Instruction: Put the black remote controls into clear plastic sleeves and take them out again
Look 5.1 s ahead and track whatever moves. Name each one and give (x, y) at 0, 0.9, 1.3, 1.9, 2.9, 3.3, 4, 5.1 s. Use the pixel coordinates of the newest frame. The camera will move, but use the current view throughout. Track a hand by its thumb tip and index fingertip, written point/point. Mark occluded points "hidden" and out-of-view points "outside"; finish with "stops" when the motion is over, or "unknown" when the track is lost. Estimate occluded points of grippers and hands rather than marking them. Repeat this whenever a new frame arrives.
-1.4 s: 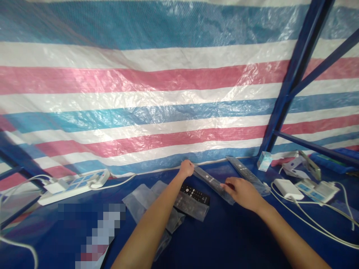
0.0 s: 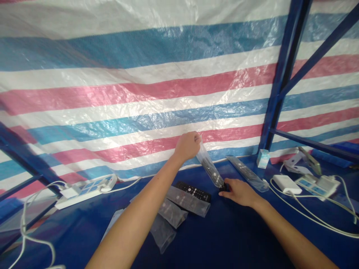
black remote control: (213, 173) (206, 184) stops
clear plastic sleeve: (209, 164) (192, 191) (192, 189) (197, 192) (192, 191) stops
black remote control: (245, 172) (245, 172) (242, 169) (243, 170) (223, 178) (224, 178) (222, 174) (228, 174)
clear plastic sleeve: (247, 173) (247, 173) (242, 170) (244, 171) (225, 180) (226, 180) (223, 175) (203, 151)
left hand: (198, 140)/(199, 144) (170, 175)/(171, 180) (168, 176)/(169, 176) (185, 174)/(186, 175) (206, 167)/(207, 168) (204, 166)/(205, 168) (203, 160)/(206, 158) (177, 135)/(178, 138)
right hand: (220, 192)/(225, 189) (216, 193)/(220, 192) (238, 174)/(245, 172) (245, 178)/(248, 177) (226, 180)/(236, 189) (229, 177)/(235, 186) (231, 173)/(236, 182) (235, 183)/(238, 182)

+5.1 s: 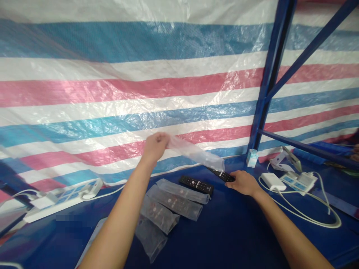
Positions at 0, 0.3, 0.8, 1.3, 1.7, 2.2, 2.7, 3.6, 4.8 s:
black remote control: (220, 174) (213, 178) (207, 180) (205, 179) (205, 181) (210, 181) (216, 178) (229, 182) (227, 185)
clear plastic sleeve: (195, 152) (195, 183) (193, 183) (193, 183) (193, 183) (192, 184) (191, 176) (191, 172) (190, 173)
left hand: (169, 136)/(170, 139) (174, 168)/(176, 172) (185, 203)/(186, 208) (206, 248)/(203, 252) (206, 251)/(203, 252) (214, 203)/(211, 200) (210, 185)/(211, 184) (201, 174)/(204, 174) (203, 180)/(205, 180)
right hand: (227, 183)/(230, 182) (221, 185)/(223, 183) (218, 174)/(219, 176) (216, 177)/(217, 181) (214, 181)/(217, 183) (215, 187)/(218, 185) (222, 185)/(229, 187) (245, 189)/(253, 193) (238, 193)/(244, 194)

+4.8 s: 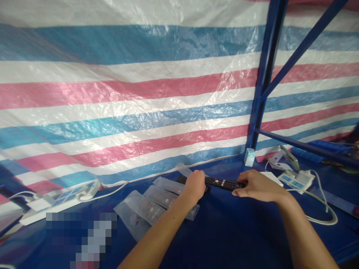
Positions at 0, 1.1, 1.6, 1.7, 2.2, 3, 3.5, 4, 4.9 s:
black remote control: (194, 185) (194, 185) (194, 185) (194, 185) (194, 185) (194, 185) (194, 185) (203, 182) (221, 184)
clear plastic sleeve: (170, 186) (170, 186) (170, 186) (170, 186) (170, 186) (173, 187) (172, 185) (172, 182) (176, 180)
black remote control: (223, 184) (203, 180) (203, 179) (200, 179) (200, 179) (224, 168) stops
clear plastic sleeve: (187, 173) (190, 174) (201, 178) (203, 180) (201, 179) (224, 169) stops
left hand: (199, 180)/(202, 180) (206, 178)/(210, 180) (223, 186)/(224, 185) (224, 194)/(221, 191) (199, 207)/(202, 212) (194, 193)/(192, 191) (192, 192)/(192, 193) (189, 185)/(192, 185) (193, 180)/(194, 185)
right hand: (234, 191)/(240, 193) (219, 186)/(215, 181) (224, 182)/(223, 182) (227, 187)/(224, 182) (211, 187)/(217, 186) (231, 175)/(236, 176) (203, 198)/(206, 190) (209, 189)/(214, 188) (238, 189)/(243, 192)

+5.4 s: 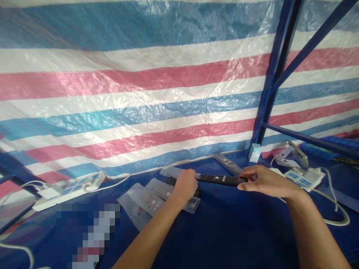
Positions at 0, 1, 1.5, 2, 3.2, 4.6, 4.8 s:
black remote control: (221, 179) (211, 178) (207, 176) (199, 178) (196, 182) (217, 169) (217, 169)
clear plastic sleeve: (176, 174) (171, 174) (170, 173) (180, 175) (193, 181) (214, 170) (214, 170)
black remote control: (185, 188) (185, 188) (185, 188) (185, 188) (185, 188) (194, 182) (204, 174)
clear plastic sleeve: (168, 194) (168, 194) (168, 194) (168, 194) (168, 194) (175, 183) (177, 182)
left hand: (193, 179)/(196, 182) (187, 176)/(190, 180) (184, 172)/(187, 175) (200, 177)/(203, 180) (193, 209)/(190, 208) (183, 199)/(189, 198) (185, 189)/(188, 193)
right hand: (238, 186)/(243, 188) (220, 185)/(224, 186) (217, 184)/(219, 182) (208, 187)/(213, 186) (204, 193)/(209, 187) (208, 188)/(213, 187) (219, 179)/(225, 182)

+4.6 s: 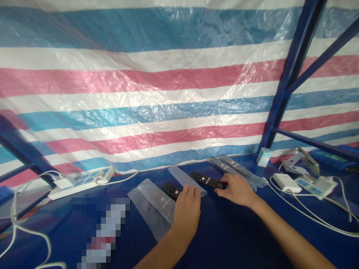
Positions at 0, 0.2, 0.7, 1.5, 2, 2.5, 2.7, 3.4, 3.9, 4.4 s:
black remote control: (209, 181) (221, 173) (224, 189) (223, 190) (221, 192) (207, 192) (202, 190) (196, 191) (213, 173) (219, 176)
clear plastic sleeve: (186, 181) (188, 180) (184, 175) (183, 176) (178, 181) (183, 182) (187, 184) (198, 192) (213, 174) (220, 177)
left hand: (193, 197)/(198, 197) (194, 188)/(197, 192) (192, 185)/(194, 191) (193, 187)/(196, 191) (198, 189)/(202, 191) (203, 197)/(208, 195) (206, 196)/(210, 199) (199, 213)/(203, 211) (179, 217)/(178, 213) (172, 217)/(176, 218)
right hand: (216, 188)/(221, 189) (230, 180)/(235, 184) (238, 195)/(244, 198) (236, 198)/(242, 200) (230, 199)/(235, 199) (215, 200)/(219, 200) (218, 206)/(219, 199) (214, 186)/(213, 185) (218, 182)/(224, 183) (187, 209)/(192, 203)

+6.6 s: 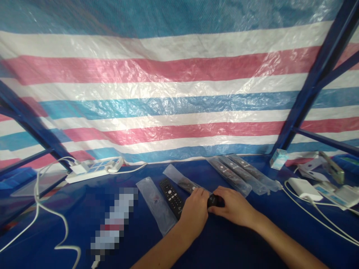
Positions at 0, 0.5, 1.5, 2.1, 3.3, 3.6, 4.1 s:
black remote control: (202, 194) (199, 188) (194, 189) (215, 174) stops
clear plastic sleeve: (183, 181) (195, 185) (193, 187) (215, 173) stops
black remote control: (173, 198) (173, 198) (173, 198) (173, 198) (203, 184) (214, 190) (211, 204)
clear plastic sleeve: (156, 205) (156, 205) (153, 200) (157, 202) (179, 180) (181, 179) (180, 177)
left hand: (202, 198)/(209, 201) (214, 204)/(220, 209) (181, 228)/(181, 220) (166, 229)/(163, 220) (177, 192)/(180, 195) (184, 189)/(185, 193) (183, 188)/(185, 191)
right hand: (212, 207)/(216, 205) (217, 200)/(217, 200) (199, 202)/(205, 198) (211, 184)/(218, 181) (211, 194)/(217, 198) (227, 197)/(238, 205) (227, 212)/(240, 217)

